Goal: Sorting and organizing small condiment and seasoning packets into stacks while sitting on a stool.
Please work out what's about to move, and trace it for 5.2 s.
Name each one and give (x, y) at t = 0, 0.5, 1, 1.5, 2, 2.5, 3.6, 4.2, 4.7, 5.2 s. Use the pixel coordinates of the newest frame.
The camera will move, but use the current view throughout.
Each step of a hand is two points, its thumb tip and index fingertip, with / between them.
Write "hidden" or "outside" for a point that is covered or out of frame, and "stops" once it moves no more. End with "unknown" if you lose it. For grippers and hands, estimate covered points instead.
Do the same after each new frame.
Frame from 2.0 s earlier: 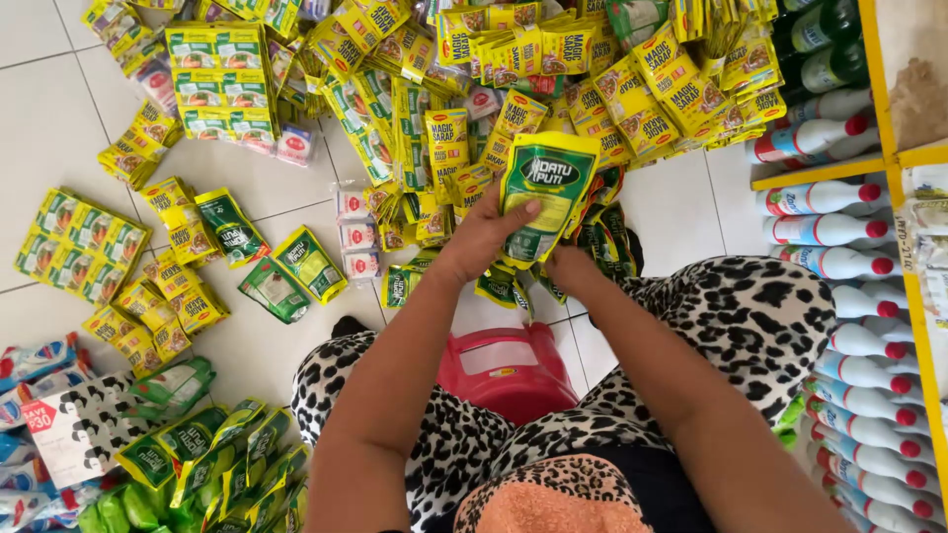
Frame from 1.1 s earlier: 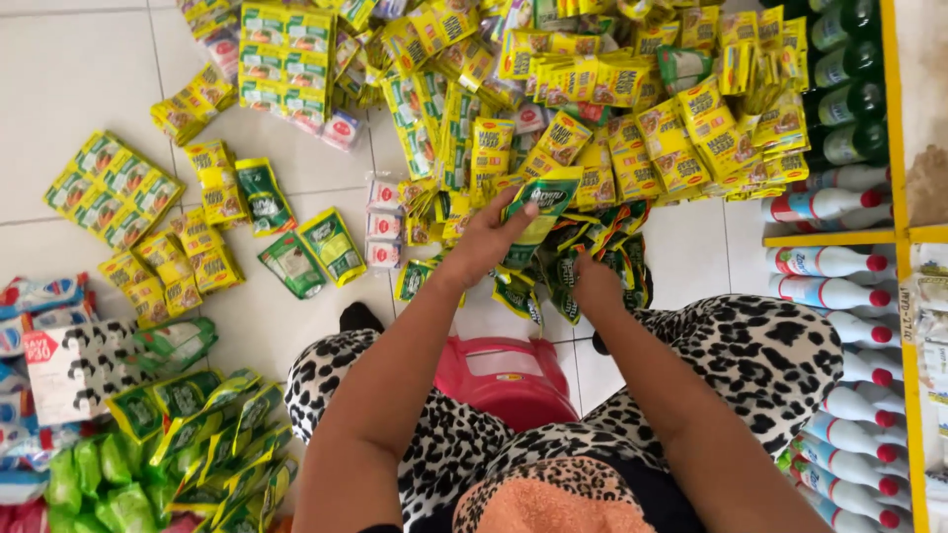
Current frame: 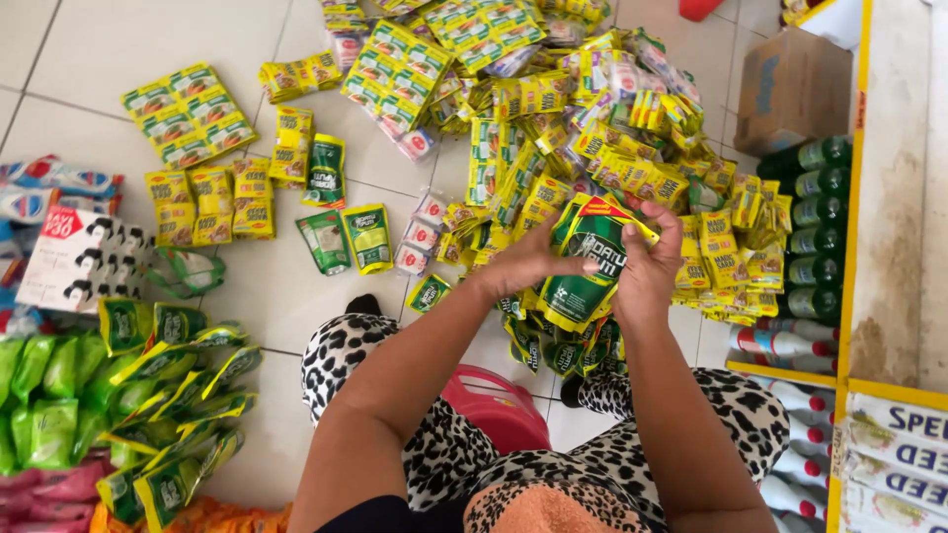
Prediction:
green Datu Puti pouch: (569, 237) (483, 247) (364, 314) (310, 450) (290, 467) (283, 483) hidden hidden hidden hidden
green Datu Puti pouch: (590, 264) (495, 262) (368, 310) (305, 449) (297, 458) (295, 463) (286, 442) stops
yellow Magic Sarap sachet bundle: hidden hidden hidden hidden hidden hidden hidden (537, 255) (541, 246) (661, 201)
yellow Magic Sarap sachet bundle: (600, 220) (600, 220) (600, 220) (600, 220) (600, 220) (600, 220) (600, 220) (600, 220) (592, 246) (696, 222)
left hand: (595, 262)/(576, 213) (501, 267)/(500, 203) (380, 340)/(384, 324) (307, 455)/(327, 426) (298, 463)/(298, 456) (281, 496)/(276, 476) (488, 259)/(491, 256) (534, 279)/(520, 257) (540, 266)/(522, 255) (628, 243)/(620, 205)
right hand: (629, 224)/(646, 208) (540, 215)/(552, 192) (380, 298)/(388, 287) (310, 447)/(290, 439) (321, 462)/(297, 450) (323, 469)/(303, 456) (497, 279)/(496, 255) (530, 276)/(537, 269) (560, 269)/(564, 273) (685, 254)/(693, 261)

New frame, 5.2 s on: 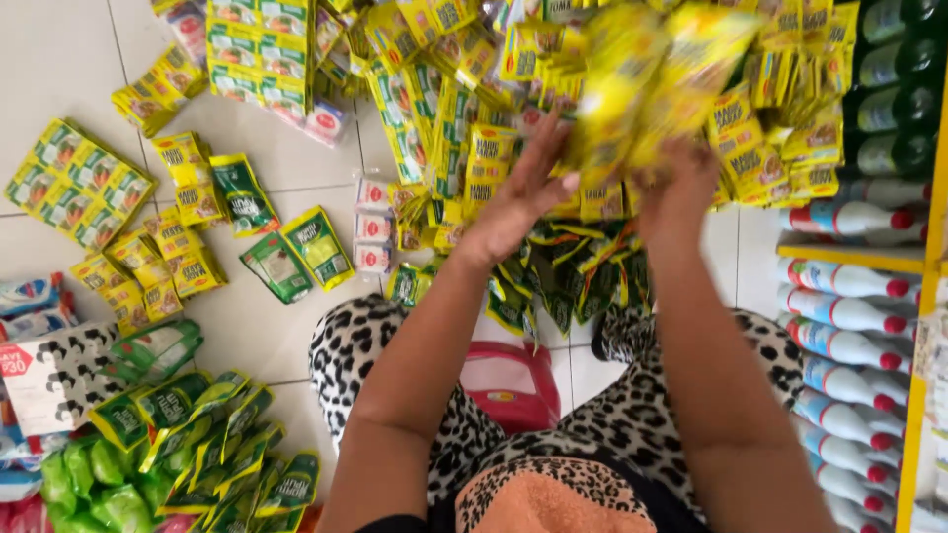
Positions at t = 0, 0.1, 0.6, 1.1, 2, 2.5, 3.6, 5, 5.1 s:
yellow Magic Sarap sachet bundle: (615, 89) (652, 105) hidden hidden hidden hidden hidden hidden hidden
yellow Magic Sarap sachet bundle: (692, 81) (722, 78) hidden hidden hidden hidden hidden hidden hidden
green Datu Puti pouch: hidden hidden (524, 227) (515, 228) (505, 238) (470, 222) (437, 211) (478, 251) (473, 262)
green Datu Puti pouch: hidden hidden hidden hidden hidden hidden (502, 204) (481, 216) (471, 223)
left hand: (575, 180)/(556, 109) (581, 173)/(563, 109) (504, 203)/(503, 194) (503, 246)/(515, 218) (510, 244)/(508, 215) (474, 226)/(470, 201) (410, 193)/(420, 178) (478, 241)/(475, 200) (482, 245)/(474, 205)
right hand: (681, 140)/(697, 142) (719, 120)/(724, 120) (544, 260)/(556, 250) (560, 253)/(561, 248) (535, 208)/(537, 199) (515, 250)/(520, 223) (528, 208)/(520, 206) (508, 214)/(516, 205) (486, 240)/(508, 212)

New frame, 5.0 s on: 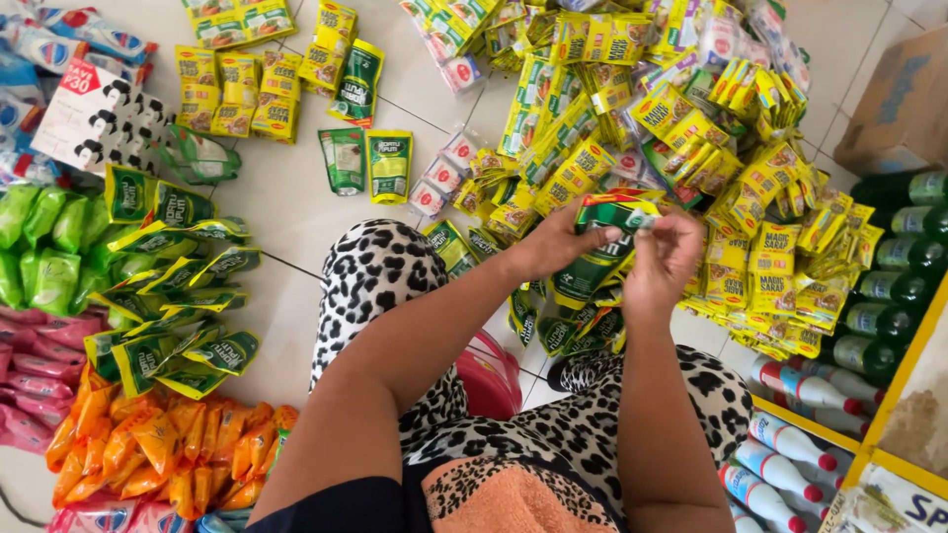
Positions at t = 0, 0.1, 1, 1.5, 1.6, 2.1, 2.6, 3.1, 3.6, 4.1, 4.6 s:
green Datu Puti pouch: (604, 244) (600, 248) (363, 303) (280, 322) (267, 328) (243, 362) stops
green Datu Puti pouch: (619, 222) (611, 222) (360, 302) (278, 328) (266, 333) (251, 348) stops
green Datu Puti pouch: hidden hidden hidden hidden hidden hidden hidden hidden (566, 312) (658, 309) (643, 271)
left hand: (617, 234)/(621, 209) (618, 239)/(619, 212) (336, 284)/(323, 275) (316, 331)/(319, 319) (297, 337)/(302, 324) (265, 359)/(262, 335) (389, 263)/(395, 243) (586, 313)/(597, 302) (555, 315)/(574, 294) (625, 333)/(654, 268) (632, 300)/(640, 271)
right hand: (641, 231)/(660, 226) (629, 235)/(669, 221) (341, 278)/(337, 272) (334, 341)/(321, 319) (332, 341)/(320, 319) (311, 329)/(309, 312) (500, 262)/(492, 242) (550, 340)/(558, 324) (573, 323)/(568, 311) (688, 310)/(699, 307) (681, 267)/(675, 263)

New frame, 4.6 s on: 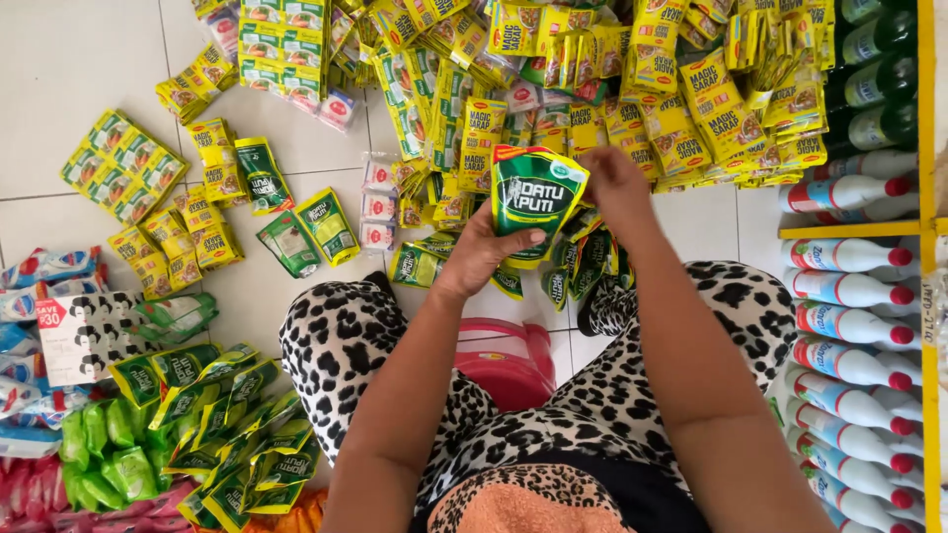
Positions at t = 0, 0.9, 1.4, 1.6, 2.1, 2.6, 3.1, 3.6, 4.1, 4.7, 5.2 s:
green Datu Puti pouch: (535, 201) (452, 188) (413, 220) (433, 219) (426, 351) (261, 439) (208, 458) (308, 417) (317, 410) (331, 403) (304, 419)
green Datu Puti pouch: hidden (527, 230) (533, 281) (510, 343) (491, 308) (332, 376) (259, 392) (335, 389) (341, 390) (285, 398) (285, 398)
left hand: (539, 237)/(534, 201) (502, 205)/(483, 172) (416, 182)/(457, 146) (431, 181)/(454, 157) (517, 291)/(551, 218) (387, 302)/(405, 212) (296, 353)/(332, 307) (366, 369)/(359, 343) (371, 377)/(361, 356) (343, 390)/(348, 359) (347, 361)/(347, 354)
right hand: (587, 165)/(584, 164) (556, 237)/(555, 226) (603, 253)/(600, 236) (616, 273)/(624, 247) (562, 215)/(573, 179) (419, 280)/(409, 264) (268, 381)/(271, 369) (337, 383)/(332, 375) (346, 384)/(337, 379) (334, 380)/(329, 370) (318, 356)/(270, 365)

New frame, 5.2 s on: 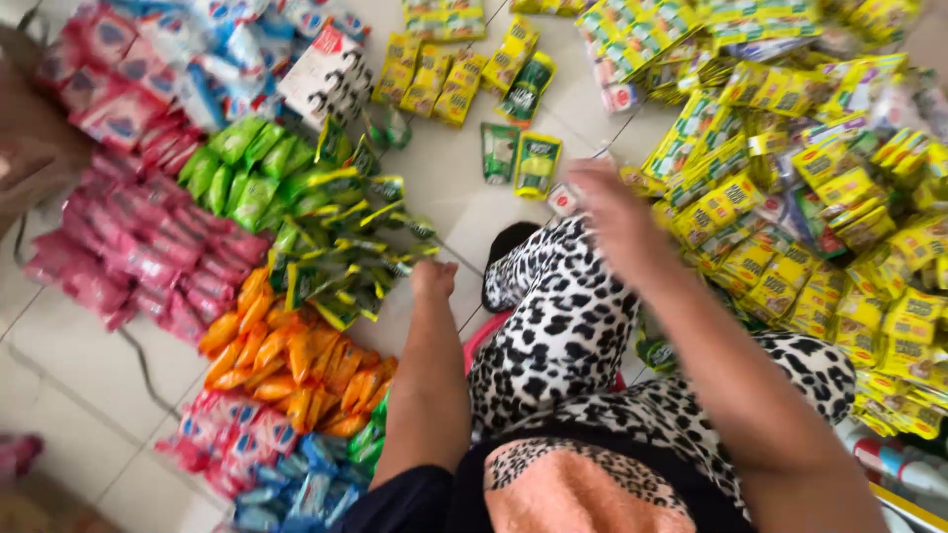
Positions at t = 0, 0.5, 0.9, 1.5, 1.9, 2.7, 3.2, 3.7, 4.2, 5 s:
green and yellow Datu Puti pouch: (536, 164) (536, 164) (536, 164) (516, 172) (499, 152) (448, 161) (452, 166) (447, 161) (457, 156) (466, 185)
green Datu Puti pouch: (526, 89) (526, 89) (526, 89) (526, 89) (526, 89) (526, 89) (521, 117) (538, 132) (531, 137) (467, 176)
left hand: (436, 250)/(438, 247) (457, 243)/(455, 238) (495, 220)/(496, 210) (504, 206)/(497, 199) (516, 173)/(505, 174) (439, 162)/(453, 158) (432, 157)/(454, 155) (431, 150)/(447, 149) (438, 150)/(451, 147) (460, 197)/(456, 177)
right hand: (590, 207)/(567, 178) (717, 328)/(716, 314) (579, 228)/(575, 220) (522, 210)/(523, 208) (515, 193)/(522, 183) (520, 155)/(499, 137) (527, 168)/(504, 157) (554, 184)/(545, 180) (551, 149)/(551, 140) (466, 211)/(466, 200)

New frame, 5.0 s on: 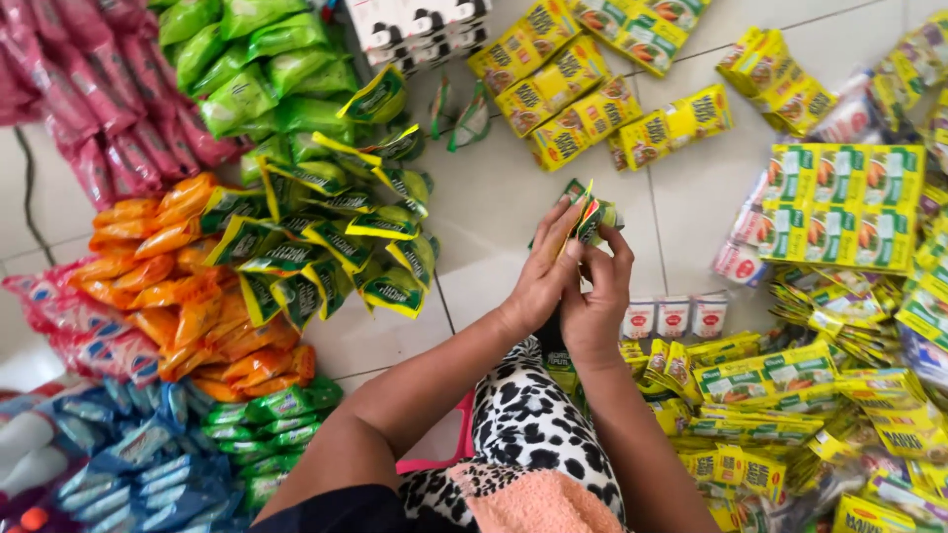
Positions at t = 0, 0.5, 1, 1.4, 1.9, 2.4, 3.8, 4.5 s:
green and yellow Datu Puti pouch: (582, 219) (477, 214) (445, 221) (422, 201) stops
green Datu Puti pouch: (598, 221) (484, 219) (455, 233) (427, 216) stops
green tomato paste pouch: (564, 200) (564, 200) (564, 200) (564, 200) (537, 218) (699, 291) (897, 487) (910, 417)
left hand: (575, 247)/(579, 206) (475, 232)/(483, 214) (443, 250)/(463, 218) (501, 226)/(513, 187) (515, 232)/(515, 200) (646, 316)/(669, 265) (829, 467)/(821, 450) (855, 406)/(850, 382)
right hand: (566, 259)/(576, 248) (480, 282)/(485, 246) (495, 282)/(494, 259) (539, 240)/(552, 226) (516, 242)/(530, 238) (621, 347)/(629, 313) (536, 395)/(533, 384) (626, 359)/(637, 370)

